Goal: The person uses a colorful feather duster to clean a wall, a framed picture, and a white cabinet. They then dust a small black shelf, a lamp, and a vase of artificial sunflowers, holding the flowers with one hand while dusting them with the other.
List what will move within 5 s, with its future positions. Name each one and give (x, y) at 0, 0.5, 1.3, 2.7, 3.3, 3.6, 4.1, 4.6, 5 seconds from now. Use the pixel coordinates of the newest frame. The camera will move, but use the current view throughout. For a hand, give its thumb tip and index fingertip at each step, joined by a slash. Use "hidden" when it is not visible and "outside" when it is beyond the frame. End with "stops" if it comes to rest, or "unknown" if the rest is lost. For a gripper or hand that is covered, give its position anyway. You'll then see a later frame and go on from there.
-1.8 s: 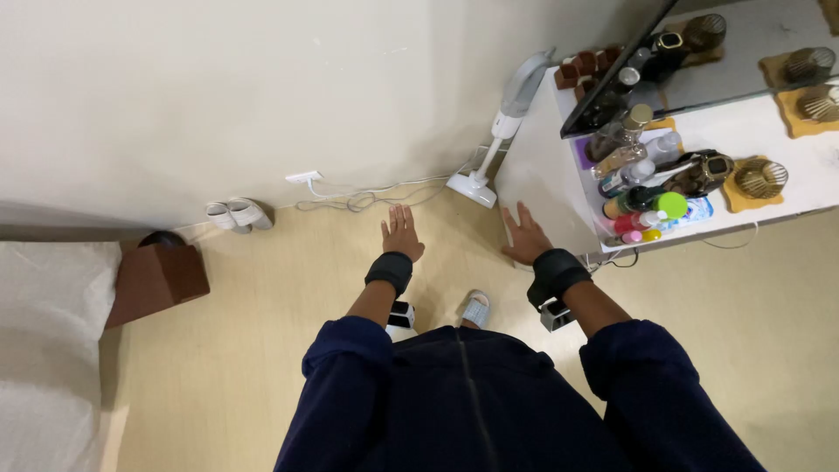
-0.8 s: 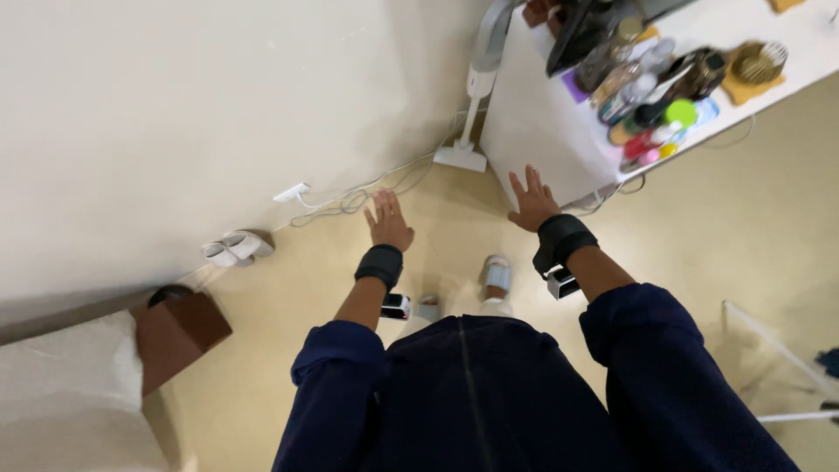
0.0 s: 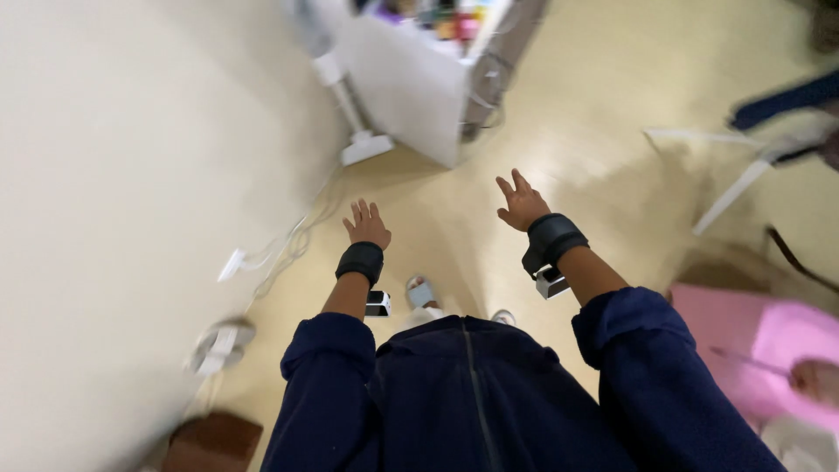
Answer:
colorful feather duster: (819, 382) (819, 382) (819, 382) outside (747, 385) (602, 219) (420, 291) (413, 268) (411, 266)
left hand: (385, 231)/(371, 203) (502, 237)/(504, 202) (684, 293)/(702, 260) (617, 342)/(620, 325) (554, 278)/(552, 259) (484, 273)/(473, 253) (503, 277)/(476, 227) (499, 226)/(490, 227) (491, 214)/(482, 216)
right hand: (500, 212)/(499, 176) (585, 259)/(598, 224) (727, 354)/(729, 345) (792, 388)/(807, 368) (650, 293)/(649, 281) (591, 276)/(587, 269) (530, 239)/(532, 237) (544, 218)/(546, 206) (543, 218)/(538, 210)

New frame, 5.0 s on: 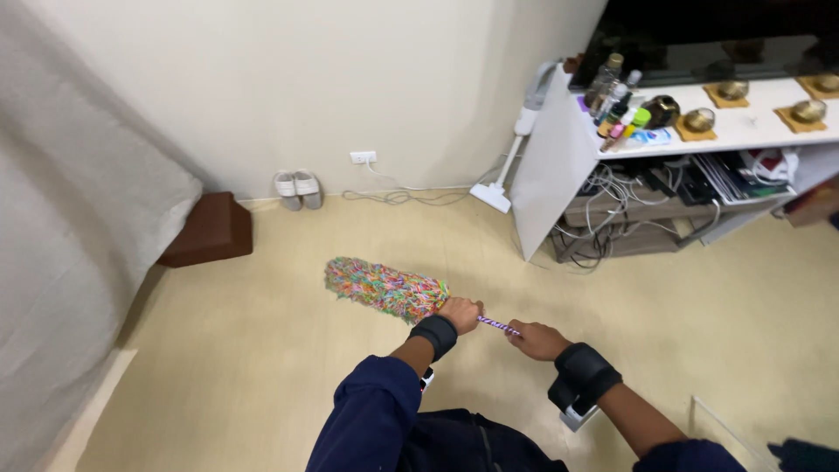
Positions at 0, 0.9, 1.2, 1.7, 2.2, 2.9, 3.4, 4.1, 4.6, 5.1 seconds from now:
colorful feather duster: (408, 296) (458, 175) (468, 190) outside (371, 12) outside outside outside outside outside
left hand: (483, 314)/(477, 311) (384, 291)/(383, 280) (390, 289)/(387, 279) (388, 234)/(380, 229) (333, 124)/(326, 94) (313, 30)/(313, 3) (288, 31)/(275, 9) (274, 81)/(261, 67) (282, 93)/(266, 81) (305, 107)/(292, 95)
right hand: (508, 338)/(510, 335) (507, 250)/(512, 265) (511, 248)/(517, 257) outside (464, 71)/(461, 54) outside outside outside outside outside

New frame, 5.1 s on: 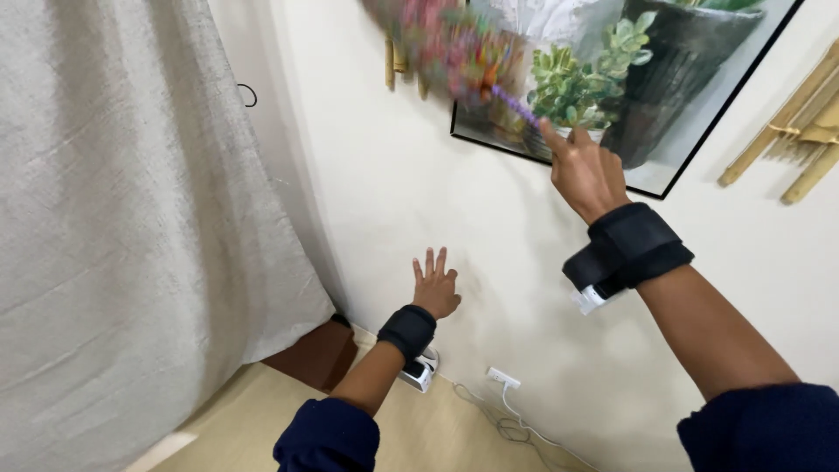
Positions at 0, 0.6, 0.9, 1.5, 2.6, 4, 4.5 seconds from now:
colorful feather duster: (450, 50) (609, 114) (619, 117) outside (791, 170) (557, 308) (588, 429)
left hand: (457, 299)/(450, 277) (478, 316)/(475, 293) (499, 327)/(498, 301) (537, 359)/(533, 332) (652, 340)/(673, 301) (486, 438)/(477, 408) (448, 438)/(444, 418)
right hand: (562, 156)/(542, 122) (748, 251)/(742, 229) (719, 261)/(712, 232) outside outside (678, 365)/(649, 343) outside

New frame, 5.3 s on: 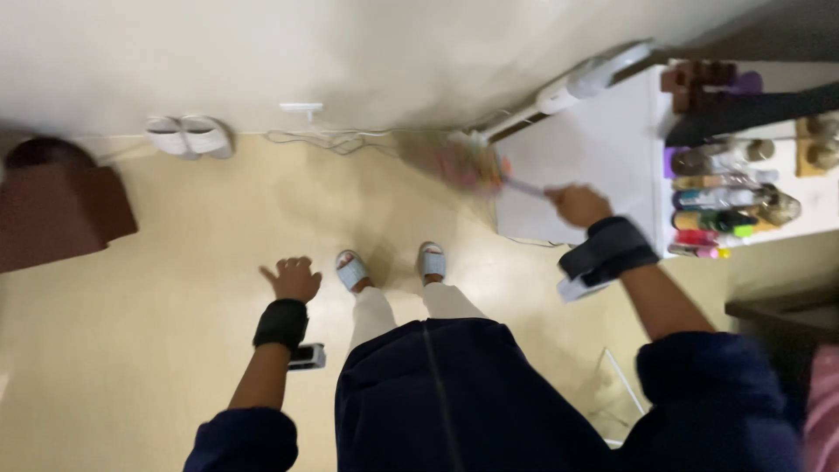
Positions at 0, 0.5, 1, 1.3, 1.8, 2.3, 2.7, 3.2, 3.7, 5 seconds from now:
colorful feather duster: (469, 167) (605, 147) (596, 141) (657, 142) (618, 150) (607, 137) (585, 188) (574, 153) (552, 166) (560, 224)
left hand: (319, 275)/(307, 261) (433, 247)/(427, 232) (550, 255)/(537, 249) (626, 261)/(615, 251) (632, 242)/(617, 231) (490, 250)/(483, 245) (465, 264)/(457, 260) (471, 276)/(461, 270) (473, 271)/(465, 264) (431, 322)/(424, 316)
right hand: (560, 200)/(554, 193) (639, 233)/(645, 228) (594, 241)/(585, 249) (613, 263)/(605, 266) (628, 243)/(613, 249) (634, 217)/(635, 200) (630, 217)/(634, 215) (594, 184)/(594, 182) (578, 193)/(581, 194) (598, 265)/(600, 263)

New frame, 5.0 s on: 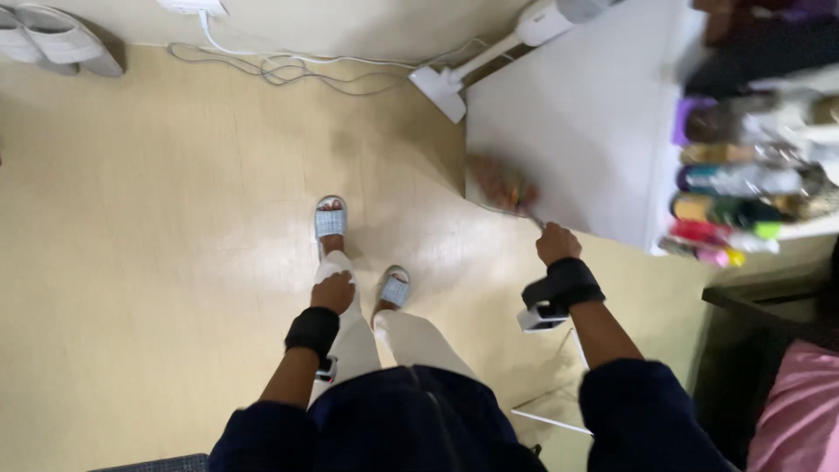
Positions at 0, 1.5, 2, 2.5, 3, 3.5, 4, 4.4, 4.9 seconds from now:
colorful feather duster: (509, 189) (474, 271) (568, 243) (563, 261) (490, 296) (490, 239) (462, 242) (543, 246) (562, 230)
left hand: (352, 286)/(347, 279) (420, 298)/(424, 277) (446, 320)/(439, 302) (457, 304)/(451, 291) (435, 308)/(426, 295) (467, 380)/(457, 370) (477, 340)/(471, 326) (532, 243)/(544, 208) (540, 214)/(560, 170)
right hand: (542, 239)/(546, 237) (539, 316)/(544, 316) (595, 306)/(592, 307) (600, 341)/(594, 332) (539, 333)/(539, 335) (504, 287)/(507, 296) (496, 295)/(495, 296) (587, 345)/(579, 327) (587, 335)/(584, 316)

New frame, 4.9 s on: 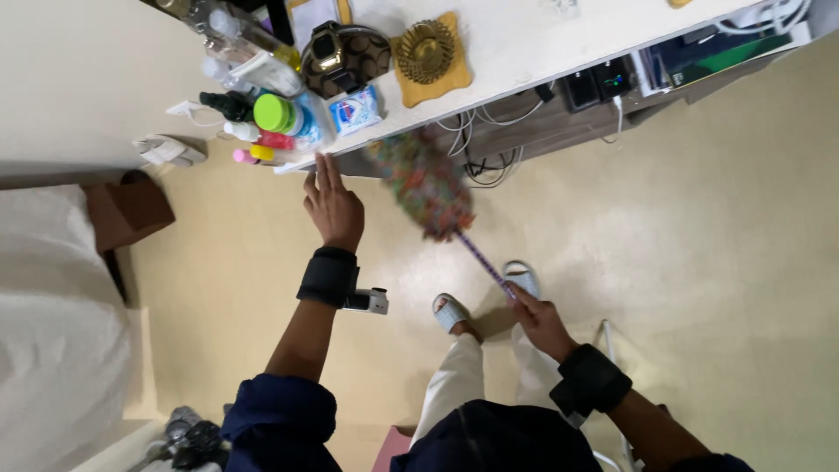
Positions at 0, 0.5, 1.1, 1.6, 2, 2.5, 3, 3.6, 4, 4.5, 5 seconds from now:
colorful feather duster: (431, 195) (526, 141) (584, 122) (581, 110) (414, 166) (607, 94) outside (767, 113) (735, 129) (594, 227) (677, 174)
left hand: (345, 194)/(326, 152) (336, 190)/(333, 153) (339, 190)/(332, 154) (360, 193)/(354, 162) (377, 195)/(367, 165) (379, 200)/(364, 166) (463, 190)/(461, 142) (521, 124)/(526, 65) (518, 119)/(531, 62) (520, 118)/(535, 74) (531, 128)/(546, 83)
right hand: (512, 301)/(509, 280) (568, 259)/(571, 240) (624, 248)/(631, 228) (563, 212)/(571, 195) (473, 237)/(473, 219) (633, 198)/(639, 181) outside (804, 256)/(812, 245) (755, 255)/(756, 258) (698, 278)/(707, 279) (693, 256)/(693, 256)

